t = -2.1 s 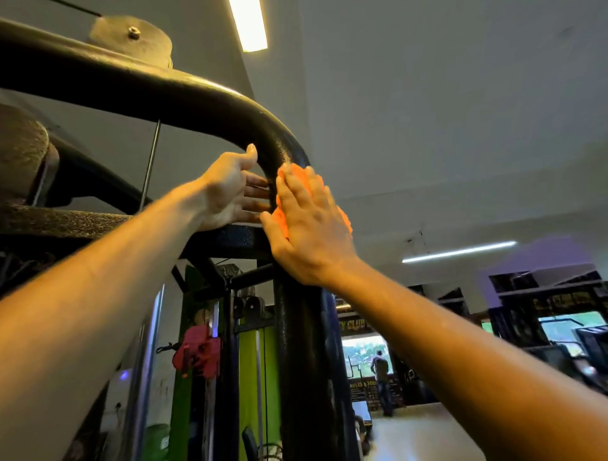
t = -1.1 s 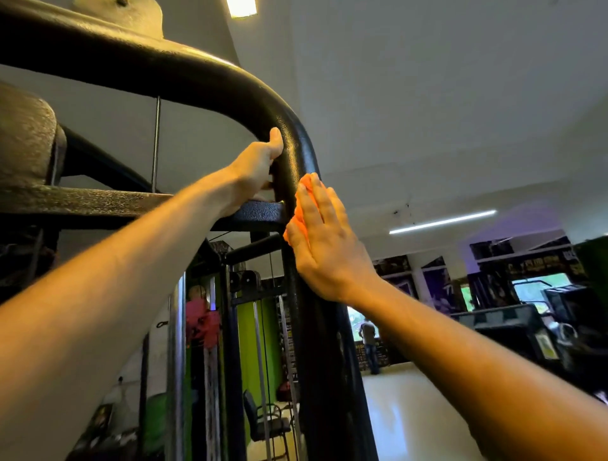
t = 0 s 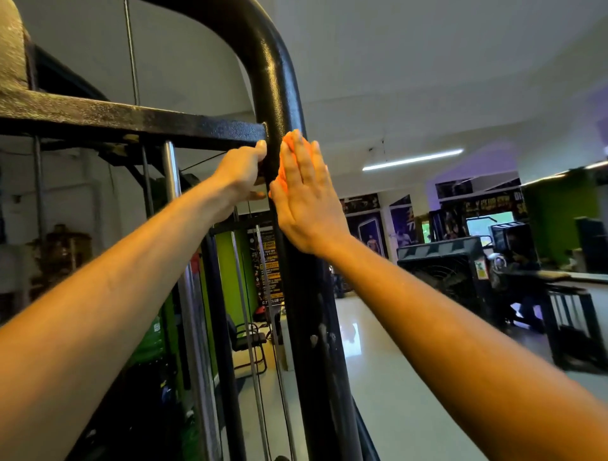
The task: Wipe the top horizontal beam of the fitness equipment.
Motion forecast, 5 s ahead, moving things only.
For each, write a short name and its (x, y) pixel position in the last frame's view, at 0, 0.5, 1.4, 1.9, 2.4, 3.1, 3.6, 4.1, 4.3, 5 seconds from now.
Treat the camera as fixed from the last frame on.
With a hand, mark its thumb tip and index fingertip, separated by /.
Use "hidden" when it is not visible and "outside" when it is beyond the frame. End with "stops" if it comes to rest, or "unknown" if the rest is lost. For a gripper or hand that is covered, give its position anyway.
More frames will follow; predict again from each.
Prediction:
orange cleaning cloth: (293, 166) (302, 197) (324, 254) (325, 275) (310, 244) (328, 325) (336, 380) (341, 413) (331, 366) (341, 422)
left hand: (263, 141)/(279, 161) (279, 175)/(287, 178) (294, 219)/(284, 213) (295, 245)/(280, 232) (292, 246)/(278, 232) (288, 267)/(276, 254) (295, 296)/(281, 283) (297, 332)/(282, 318) (302, 341)/(288, 325) (313, 393)/(296, 373)
right hand: (277, 181)/(293, 138) (286, 214)/(298, 171) (306, 269)/(314, 227) (303, 291)/(312, 249) (302, 255)/(318, 215) (310, 345)/(328, 300) (316, 401)/(334, 353) (319, 435)/(339, 385) (314, 381)/(338, 337) (325, 446)/(352, 396)

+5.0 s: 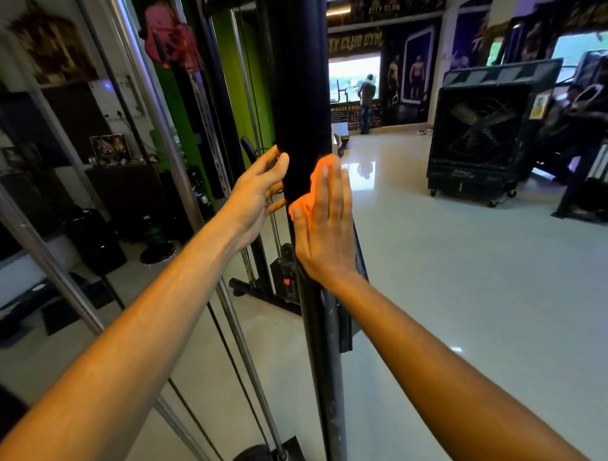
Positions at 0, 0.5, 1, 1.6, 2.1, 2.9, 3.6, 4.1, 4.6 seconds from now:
orange cleaning cloth: (317, 190) (319, 208) (325, 239) (325, 267) (324, 274) (333, 313) (337, 340) (338, 374) (337, 394)
left hand: (292, 161)/(280, 148) (292, 185)/(279, 174) (303, 222)/(288, 214) (299, 240)/(289, 233) (303, 244)/(287, 244) (306, 284)/(296, 270) (307, 317)/(303, 302) (318, 345)/(316, 334) (311, 356)/(319, 351)
right hand: (300, 207)/(332, 169) (301, 221)/(334, 188) (306, 251)/(337, 221) (304, 281)/(339, 251) (304, 285)/(337, 260) (313, 322)/(341, 295) (318, 356)/(341, 328) (322, 384)/(341, 361) (322, 402)/(339, 382)

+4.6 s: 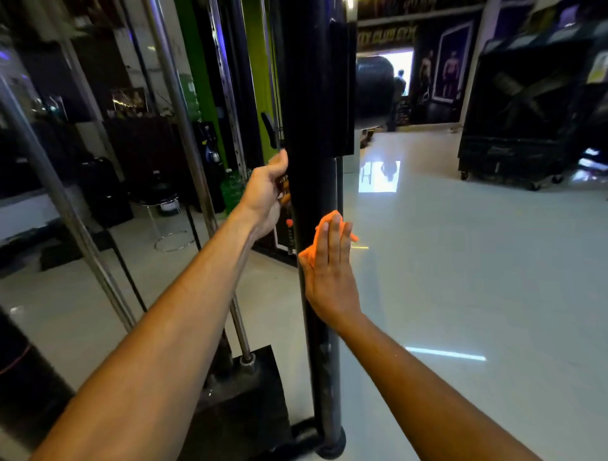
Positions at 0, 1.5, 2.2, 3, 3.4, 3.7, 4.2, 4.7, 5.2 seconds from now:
orange cleaning cloth: (327, 240) (329, 298) (332, 343) (332, 363) (332, 354) (334, 373) (335, 381) (335, 382) (337, 377)
left hand: (289, 161)/(302, 161) (305, 269)/(304, 260) (304, 302)/(314, 294) (306, 339)/(312, 324) (304, 342)/(311, 326) (310, 350)/(314, 335) (313, 364)/(316, 348) (313, 371)/(316, 357) (313, 372)/(320, 363)
right hand: (304, 253)/(330, 217) (313, 308)/(339, 282) (314, 352)/(339, 330) (316, 371)/(341, 350) (315, 362)/(341, 342) (316, 379)/(345, 358) (318, 390)/(345, 370) stops

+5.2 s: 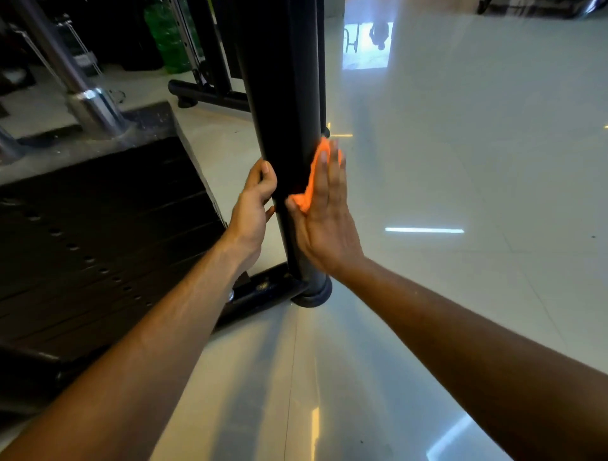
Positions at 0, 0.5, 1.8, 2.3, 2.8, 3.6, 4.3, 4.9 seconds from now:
orange cleaning cloth: (317, 177) (316, 216) (320, 261) (320, 266) (317, 271) (316, 268) (309, 281) (310, 264)
left hand: (271, 168)/(285, 159) (278, 213)/(286, 196) (287, 246)/(295, 234) (288, 246)/(295, 235) (289, 253)/(300, 239) stops
right hand: (290, 201)/(329, 154) (294, 234)/(327, 203) (306, 273)/(335, 248) (310, 272)/(332, 248) (299, 285)/(329, 254) (301, 279)/(328, 254) (296, 292)/(312, 265) (294, 278)/(313, 251)

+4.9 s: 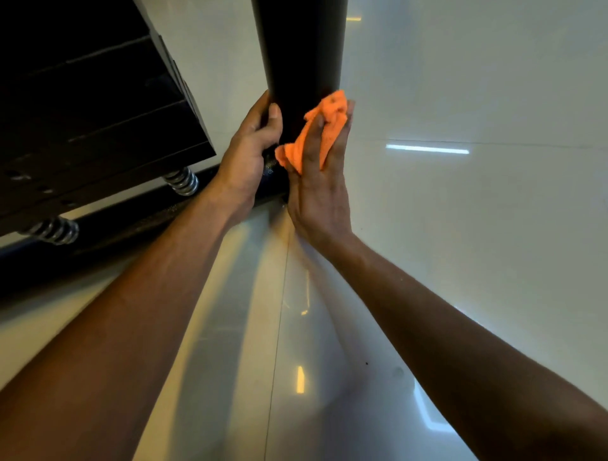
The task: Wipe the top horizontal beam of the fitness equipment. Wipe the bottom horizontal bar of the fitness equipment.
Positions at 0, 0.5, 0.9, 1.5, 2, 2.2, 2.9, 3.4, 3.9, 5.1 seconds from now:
orange cleaning cloth: (314, 135) (319, 143) (330, 168) hidden hidden hidden hidden hidden hidden hidden
left hand: (286, 112)/(297, 99) (289, 122)/(298, 103) (292, 173)/(280, 143) unknown
right hand: (289, 160)/(322, 108) (299, 173)/(328, 119) (316, 193)/(330, 141) unknown

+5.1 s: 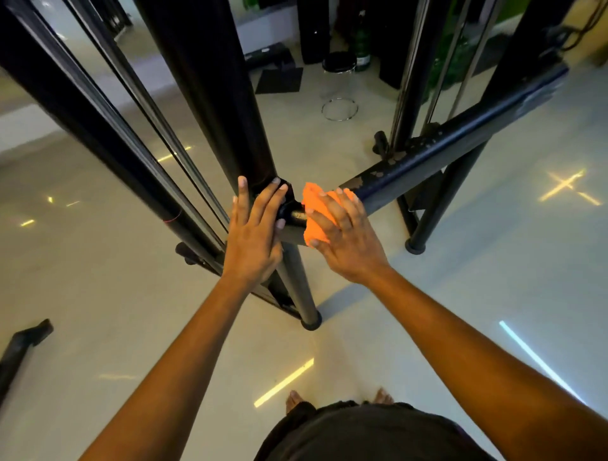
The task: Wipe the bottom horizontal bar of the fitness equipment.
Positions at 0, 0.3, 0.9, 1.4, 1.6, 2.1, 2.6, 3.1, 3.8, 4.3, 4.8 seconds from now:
orange cleaning cloth: (329, 213) (322, 212) (364, 190) (386, 176) (373, 186) (385, 177) (380, 178) (388, 174) (450, 141) stops
left hand: (279, 219)/(275, 183) (278, 220)/(274, 185) (305, 234)/(298, 202) (331, 208)/(327, 192) (333, 208)/(329, 193) (335, 207)/(333, 193) (345, 197)/(342, 186) (355, 198)/(344, 184) (403, 179)/(386, 156) (410, 175)/(387, 158) (420, 166)/(405, 151)
right hand: (313, 233)/(315, 201) (303, 224)/(310, 199) (360, 199)/(359, 173) (378, 190)/(383, 160) (356, 200)/(352, 172) (364, 191)/(361, 168) (372, 195)/(370, 166) (385, 189)/(382, 161) (438, 151)/(437, 126) (443, 147)/(436, 124) (439, 147)/(432, 126)

